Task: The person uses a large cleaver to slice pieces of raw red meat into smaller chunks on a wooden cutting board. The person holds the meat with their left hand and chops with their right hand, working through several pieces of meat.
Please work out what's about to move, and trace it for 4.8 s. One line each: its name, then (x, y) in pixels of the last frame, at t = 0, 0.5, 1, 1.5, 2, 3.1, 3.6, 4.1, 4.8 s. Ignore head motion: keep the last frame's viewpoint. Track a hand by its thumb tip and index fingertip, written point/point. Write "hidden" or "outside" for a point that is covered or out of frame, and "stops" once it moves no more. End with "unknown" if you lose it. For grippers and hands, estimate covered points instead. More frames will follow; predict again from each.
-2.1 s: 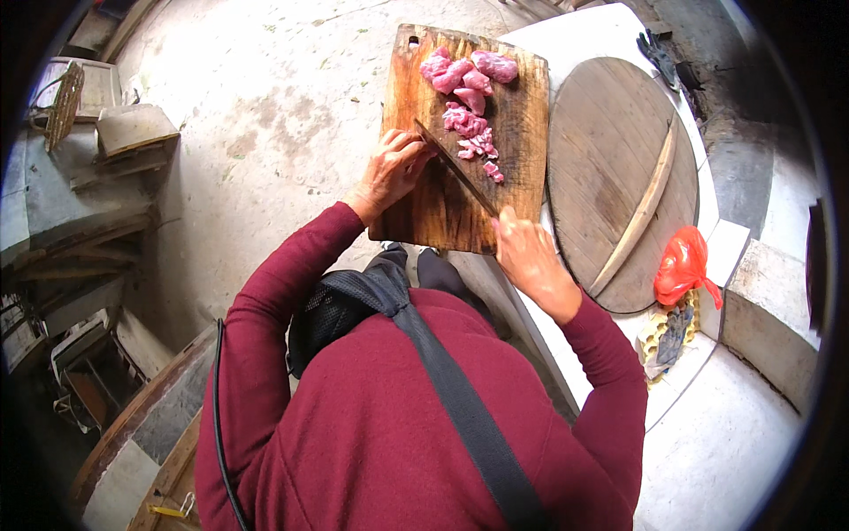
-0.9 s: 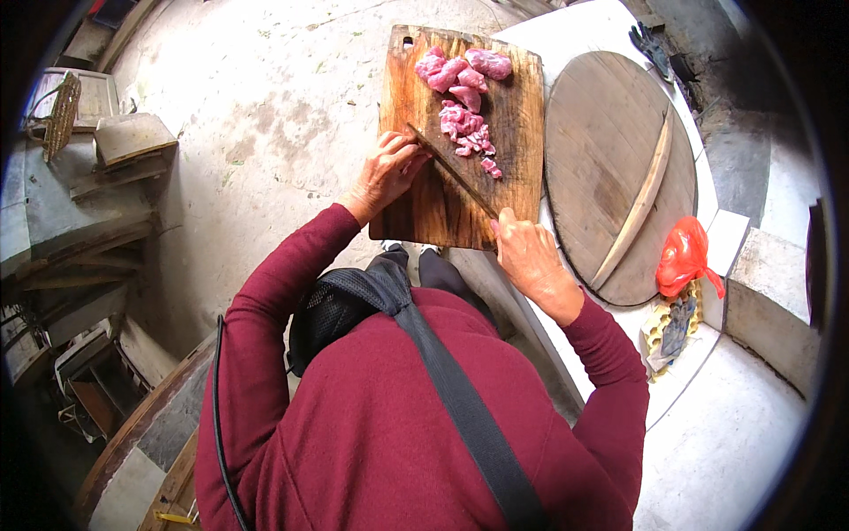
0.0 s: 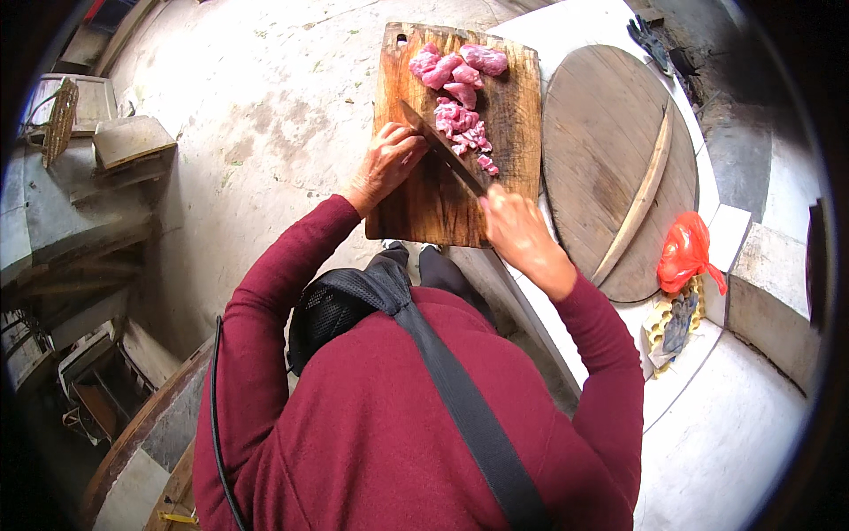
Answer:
large steel cleaver: (442, 147) (469, 153) (415, 125) (428, 140) (452, 158) (415, 137) (428, 150) (520, 150) (478, 172)
oblong chunk of raw meat: (462, 94) (462, 94) (462, 94) (462, 94) (462, 94) (462, 94) (462, 94) (462, 95) (407, 108)
left hand: (421, 150)/(423, 143) (421, 151)/(424, 144) (418, 151)/(421, 143) (419, 153)/(420, 146) (416, 155)/(417, 149) (411, 161)/(415, 157) (408, 163)/(413, 160) (452, 107)/(463, 98) (409, 113)/(411, 109)
right hand: (484, 206)/(488, 197) (504, 209)/(517, 215) (461, 180)/(471, 183) (472, 193)/(479, 191) (493, 211)/(507, 215) (459, 186)/(472, 190) (473, 199)/(486, 202) (539, 207)/(547, 216) (512, 215)/(524, 221)

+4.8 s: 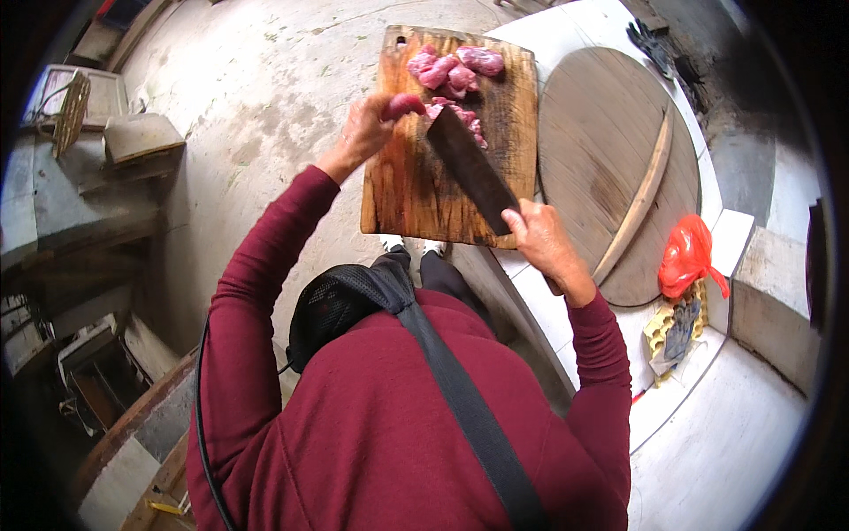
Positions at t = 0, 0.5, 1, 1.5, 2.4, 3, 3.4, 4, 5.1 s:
large steel cleaver: (474, 169) (450, 159) (397, 129) (432, 163) (394, 131) (392, 127) (436, 168) (432, 175) (427, 142)
oblong chunk of raw meat: (405, 106) (413, 143) (404, 136) (407, 148) (403, 146) (407, 149) (407, 155) (404, 160) (421, 150)
left hand: (406, 112)/(409, 108) (411, 156)/(417, 140) (414, 158)/(422, 150) (413, 158)/(416, 150) (411, 161)/(413, 155) (411, 162)/(413, 153) (411, 165)/(412, 156) (407, 168)/(407, 160) (424, 157)/(425, 149)
right hand: (506, 211)/(519, 219) (494, 208)/(508, 214) (459, 182)/(462, 185) (484, 213)/(488, 212) (457, 179)/(459, 180) (448, 185)/(449, 169) (478, 214)/(490, 218) (478, 220)/(493, 225) (469, 192)/(481, 197)

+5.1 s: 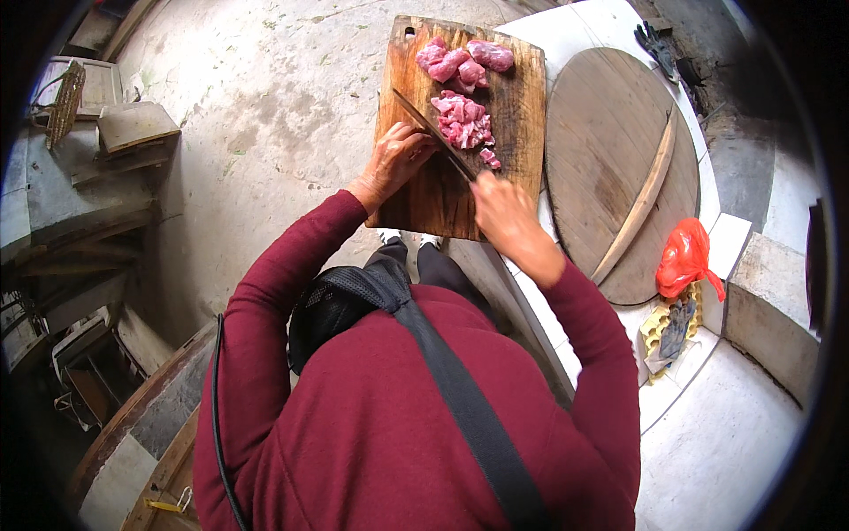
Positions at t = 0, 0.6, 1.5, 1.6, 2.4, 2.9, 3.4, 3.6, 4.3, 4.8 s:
large steel cleaver: (435, 135) (459, 165) (415, 126) (410, 117) (438, 130) (415, 120) (455, 165) (425, 134) (531, 153) (516, 155)
thick chunk of raw meat: (471, 74) (471, 74) (471, 74) (471, 74) (471, 74) (471, 74) (471, 74) (471, 74) (475, 77) (455, 63)
left hand: (431, 150)/(432, 142) (428, 152)/(431, 144) (425, 158)/(427, 151) (425, 158)/(428, 150) (426, 159)/(427, 151) (425, 158)/(425, 151) (422, 160)/(422, 155) (420, 159)/(422, 155) (479, 89)/(480, 80) (458, 70)/(459, 58)
right hand: (477, 188)/(488, 193) (501, 217)/(511, 221) (466, 187)/(471, 186) (461, 177)/(464, 175) (479, 183)/(488, 188) (458, 173)/(466, 175) (493, 210)/(505, 216) (465, 180)/(477, 185) (548, 211)/(555, 221) (537, 215)/(545, 225)

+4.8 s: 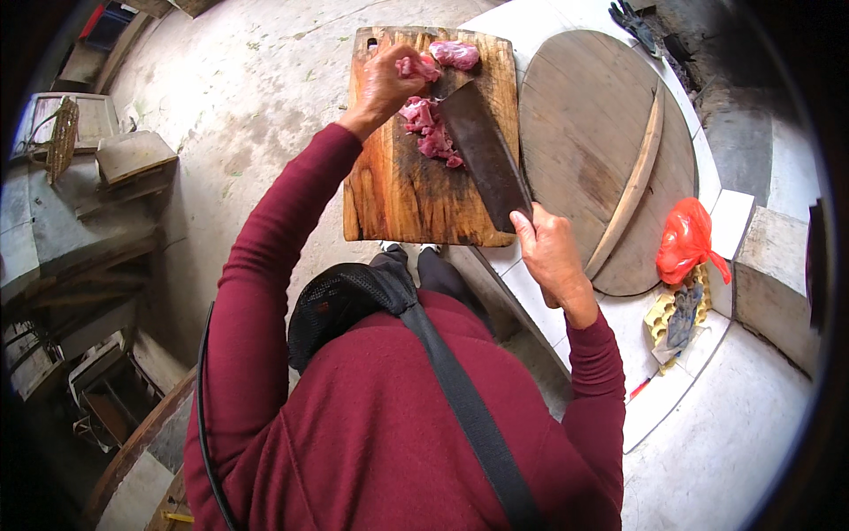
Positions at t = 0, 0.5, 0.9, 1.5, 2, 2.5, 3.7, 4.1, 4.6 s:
large steel cleaver: (486, 154) (459, 141) (435, 161) (376, 125) (426, 163) (427, 155) (371, 125) (425, 153) (375, 134)
thick chunk of raw meat: (415, 69) (400, 155) (400, 157) (398, 154) (398, 161) (399, 156) (398, 161) stops
left hand: (421, 75)/(421, 63) (382, 176)/(396, 165) (407, 167)/(408, 153) (401, 164)/(406, 150) (401, 164)/(402, 153) (399, 162)/(400, 152) (400, 170)/(402, 159) (404, 172)/(402, 161) (399, 177)/(402, 166)
right hand: (513, 214)/(524, 223) (495, 188)/(510, 194) (481, 213)/(494, 219) (435, 179)/(439, 175) (472, 215)/(478, 215) (473, 205)/(486, 211) (421, 172)/(433, 177) (465, 200)/(481, 205) (423, 182)/(431, 184)

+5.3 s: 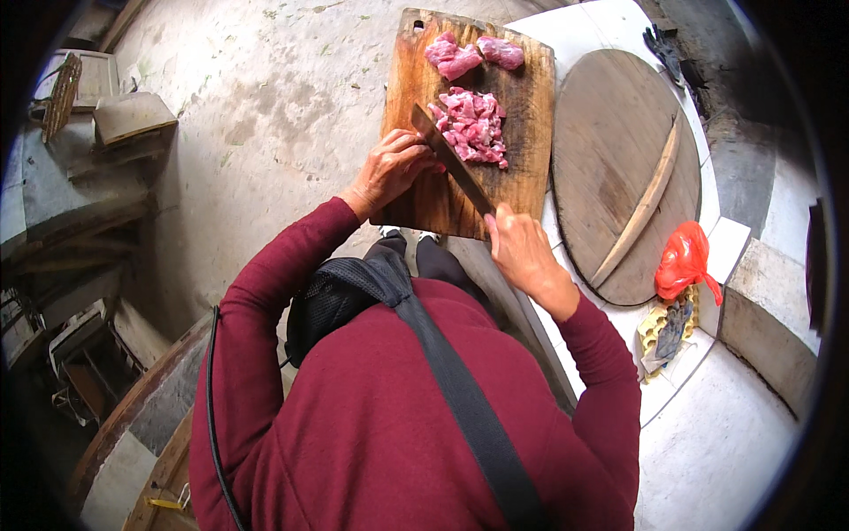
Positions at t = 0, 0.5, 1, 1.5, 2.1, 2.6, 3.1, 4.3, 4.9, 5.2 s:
large steel cleaver: (452, 159) (462, 160) (428, 135) (479, 126) (430, 103) (476, 167) (458, 135) (452, 157) (469, 152) (437, 119)
thick chunk of raw meat: (434, 159) (432, 158) (426, 156) (451, 135) (447, 145) (442, 151) (442, 148) (426, 151) (443, 153) (440, 152)
left hand: (428, 163)/(433, 155) (425, 161)/(431, 155) (427, 164)/(430, 156) (439, 141)/(443, 133) (443, 153)/(449, 146) (438, 157)/(443, 152) (431, 158)/(442, 153) (418, 158)/(428, 156) (432, 153)/(440, 150) (428, 155)/(439, 150)
right hand: (488, 219)/(500, 222) (502, 209)/(513, 214) (466, 189)/(476, 192) (511, 180)/(523, 187) (472, 161)/(477, 164) (514, 218)/(527, 223) (494, 183)/(504, 190) (488, 208)/(501, 214) (505, 201)/(518, 208) (472, 170)/(487, 178)

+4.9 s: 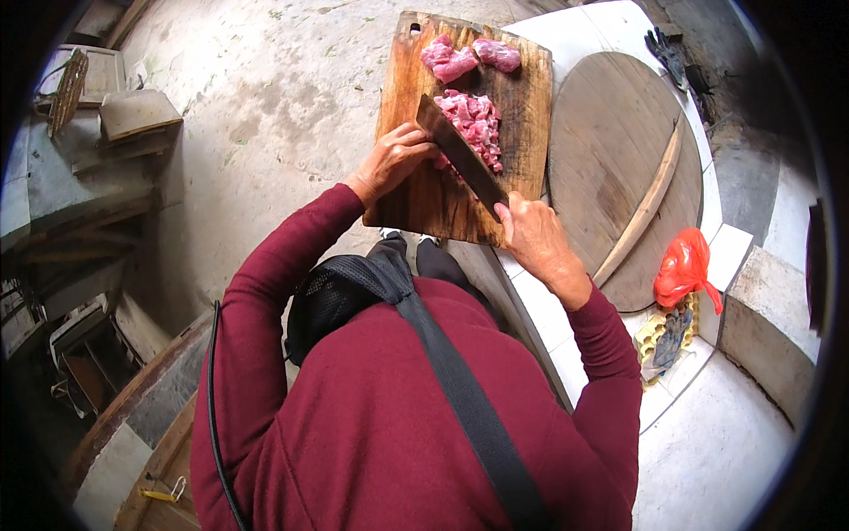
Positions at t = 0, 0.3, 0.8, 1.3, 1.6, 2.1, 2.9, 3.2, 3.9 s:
large steel cleaver: (463, 155) (432, 121) (478, 160) (473, 159) (493, 122) (482, 130) (467, 114) (462, 143) (457, 148)
long chunk of raw meat: (455, 66) (455, 66) (455, 66) (460, 56) (439, 53) (432, 138) stops
pile of sliced meat: (471, 127) (471, 127) (471, 127) (473, 123) (494, 99) stops
left hand: (427, 156)/(435, 153) (423, 157)/(434, 152) (415, 95)/(420, 87) (452, 63)/(451, 52) (426, 50)/(427, 40) (434, 153)/(442, 130) (440, 141)/(440, 126) (438, 145)/(443, 132) (436, 144)/(439, 133)
right hand: (499, 205)/(512, 212) (465, 173)/(481, 181) (513, 214)/(524, 218) (521, 201)/(535, 204) (533, 160)/(545, 165) (520, 183)/(532, 191) (504, 169)/(512, 177) (501, 198)/(513, 204) (504, 214)/(508, 200)

